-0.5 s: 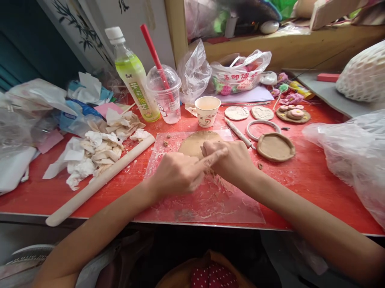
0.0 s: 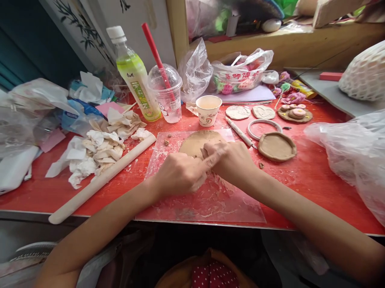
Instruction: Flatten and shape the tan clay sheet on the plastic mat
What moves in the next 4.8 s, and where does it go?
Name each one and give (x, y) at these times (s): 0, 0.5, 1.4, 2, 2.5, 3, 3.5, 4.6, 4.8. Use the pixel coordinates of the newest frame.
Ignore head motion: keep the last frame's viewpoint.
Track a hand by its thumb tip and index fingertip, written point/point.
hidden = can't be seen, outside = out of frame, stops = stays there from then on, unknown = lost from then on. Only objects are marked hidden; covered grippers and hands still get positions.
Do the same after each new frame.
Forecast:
small tan clay piece: hidden hidden hidden hidden hidden (197, 155) (200, 145) (198, 142) (198, 142)
left hand: (203, 169)/(224, 155) (204, 168)/(221, 146) (197, 187)/(195, 171) (203, 187)/(198, 169) (196, 176)/(191, 176) (194, 160)/(199, 160) (194, 156)/(205, 145) (193, 150)/(200, 137) (194, 149)/(200, 135)
right hand: (209, 154)/(210, 158) (210, 159)/(209, 162) (211, 140)/(211, 139) (210, 142)/(210, 138) (210, 141)/(211, 139) (210, 141)/(211, 140) (210, 142)/(212, 141) (203, 145)/(203, 150) (199, 147)/(200, 156)

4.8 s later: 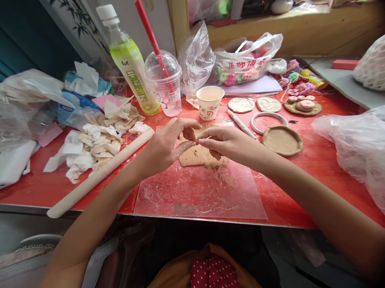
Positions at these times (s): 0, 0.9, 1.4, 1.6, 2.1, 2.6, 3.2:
right hand: (198, 141)/(200, 151) (199, 141)/(199, 148) (202, 141)/(200, 148) (202, 140)/(203, 149) (202, 135)/(203, 143) (198, 138)/(209, 145) (198, 136)/(200, 147)

